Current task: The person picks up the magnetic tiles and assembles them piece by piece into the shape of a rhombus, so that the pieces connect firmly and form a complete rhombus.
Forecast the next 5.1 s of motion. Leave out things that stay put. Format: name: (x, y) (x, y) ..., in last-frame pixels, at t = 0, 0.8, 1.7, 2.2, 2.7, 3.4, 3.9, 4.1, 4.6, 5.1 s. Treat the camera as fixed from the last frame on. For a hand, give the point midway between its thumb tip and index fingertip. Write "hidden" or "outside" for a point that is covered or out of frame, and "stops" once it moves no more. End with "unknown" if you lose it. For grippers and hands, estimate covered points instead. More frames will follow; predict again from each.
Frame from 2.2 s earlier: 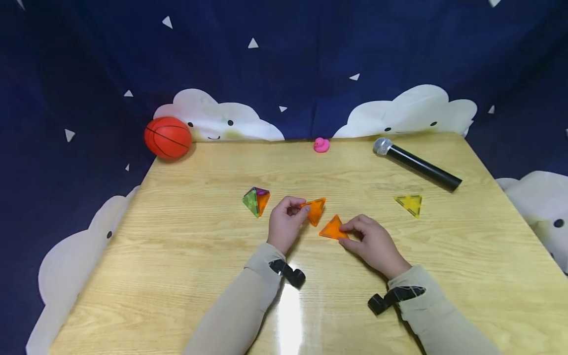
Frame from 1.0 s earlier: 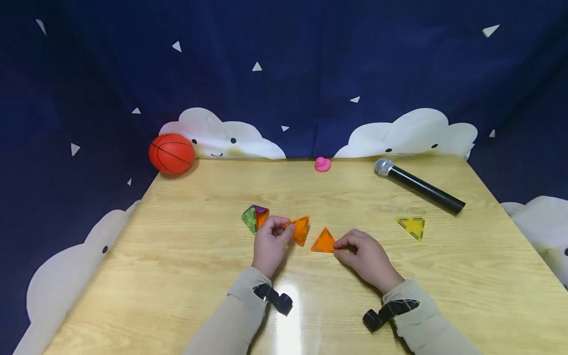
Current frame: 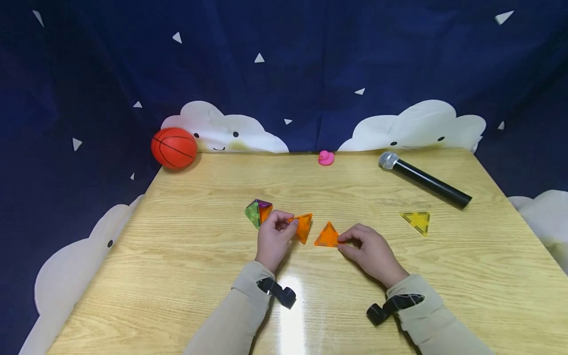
orange triangular magnetic tile: (304, 226) (305, 228) (306, 229) (307, 229) (307, 229) (307, 231) (307, 233) (307, 233) (308, 231) (316, 229)
yellow triangular magnetic tile: (418, 221) (418, 221) (418, 221) (418, 221) (418, 221) (407, 219) stops
left hand: (298, 220) (301, 221) (302, 222) (303, 223) (303, 223) (305, 223) (307, 224) stops
right hand: (340, 245) (340, 245) (360, 224) (400, 207) (408, 208) (401, 216) stops

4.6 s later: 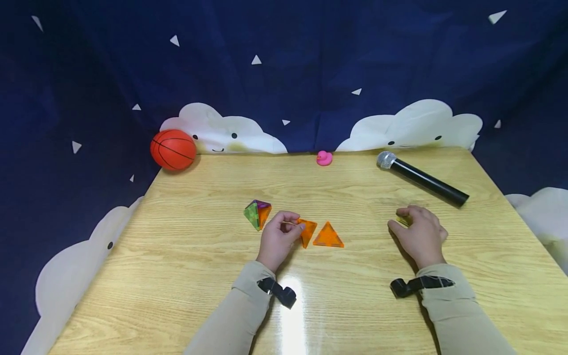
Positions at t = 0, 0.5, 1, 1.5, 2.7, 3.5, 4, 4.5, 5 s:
orange triangular magnetic tile: (328, 237) (329, 237) (330, 236) (329, 237) (319, 242) (321, 242) (321, 242) (323, 243) (326, 248)
yellow triangular magnetic tile: (404, 219) (404, 219) (406, 222) (404, 221) (406, 221) (382, 222) (364, 230) (348, 235) (344, 237)
left hand: (305, 222) (308, 223) (310, 225) (313, 234) (311, 233) (312, 235) (312, 234) (313, 235) (311, 241)
right hand: (397, 217) (397, 218) (396, 217) (394, 216) (399, 216) (390, 223) (370, 229) (354, 238) (351, 239)

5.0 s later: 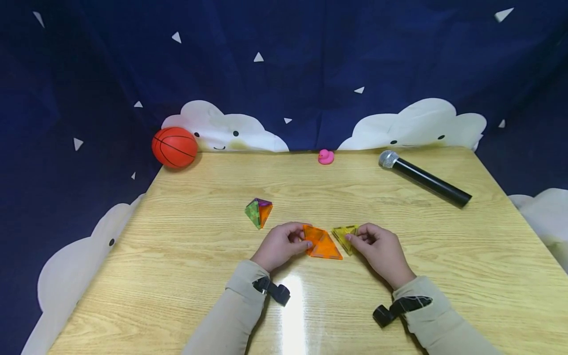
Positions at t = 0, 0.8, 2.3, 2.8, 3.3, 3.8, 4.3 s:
orange triangular magnetic tile: (313, 235) (315, 235) (327, 240) (325, 239) hidden hidden hidden
left hand: (312, 240) (313, 239) (326, 240) (336, 244) stops
right hand: (352, 238) (350, 237) (345, 244) (341, 248) (347, 246) (345, 250) (342, 250)

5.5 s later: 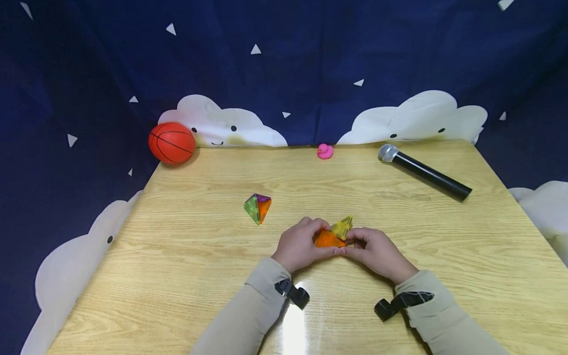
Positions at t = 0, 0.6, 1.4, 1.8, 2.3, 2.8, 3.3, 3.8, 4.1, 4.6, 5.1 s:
yellow triangular magnetic tile: (343, 227) (342, 228) (338, 227) (335, 225) (334, 223) (331, 228) (330, 230) (332, 235) (332, 235) (331, 236) (343, 233)
green, purple and orange tile pyramid: (258, 207) (258, 207) (258, 207) (258, 207) (258, 207) (258, 207) (258, 207) (258, 207) (258, 207) (262, 205) (274, 210)
left hand: (336, 241) (336, 241) (332, 235) (324, 231) (323, 230) (324, 229) (323, 224) (305, 212) (277, 202) (262, 197) (276, 203)
right hand: (343, 249) (341, 250) (338, 247) (346, 236) (344, 221) (337, 233) (335, 235) (332, 232) (329, 232) (329, 235) (335, 228)

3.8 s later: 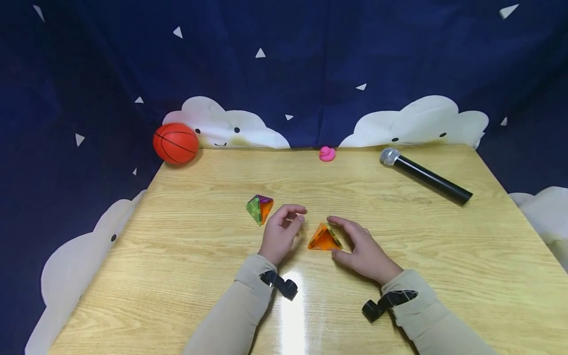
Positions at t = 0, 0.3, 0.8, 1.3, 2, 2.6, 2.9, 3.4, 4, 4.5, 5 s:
orange triangular magnetic tile: (319, 235) (319, 235) (319, 240) (329, 237) (338, 226) (335, 224) (334, 224) (334, 225) (332, 227) (321, 227) (322, 227)
orange triangular magnetic tile: (324, 242) (324, 242) (322, 248) (329, 244) (335, 236) (328, 229) (328, 229) (327, 230) (327, 232) (314, 233) (316, 233)
yellow triangular magnetic tile: (333, 237) (333, 237) (332, 238) (344, 235) (344, 235) (336, 233) (336, 233) (335, 234) (334, 235) (326, 236) (327, 236)
green, purple and orange tile pyramid: (260, 208) (260, 208) (264, 206) (276, 211) (286, 220) (291, 222) (294, 225) (297, 227) stops
left hand: (307, 213) (279, 203) (264, 198) (278, 204) (291, 215) (295, 221) (296, 224) (296, 230) stops
right hand: (333, 234) (331, 234) (330, 237) (336, 230) (343, 230) (340, 234) (341, 234) (342, 234) (343, 236) (346, 239) (341, 237)

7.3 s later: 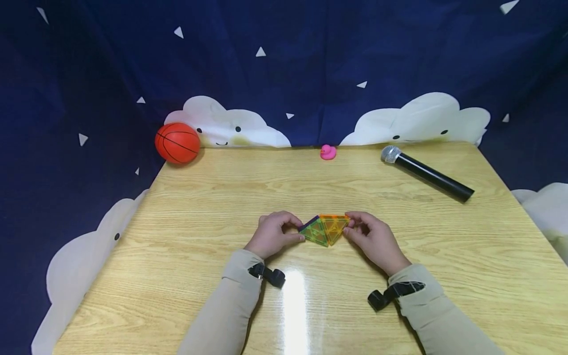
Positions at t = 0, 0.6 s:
yellow triangular magnetic tile: (334, 228) (341, 217)

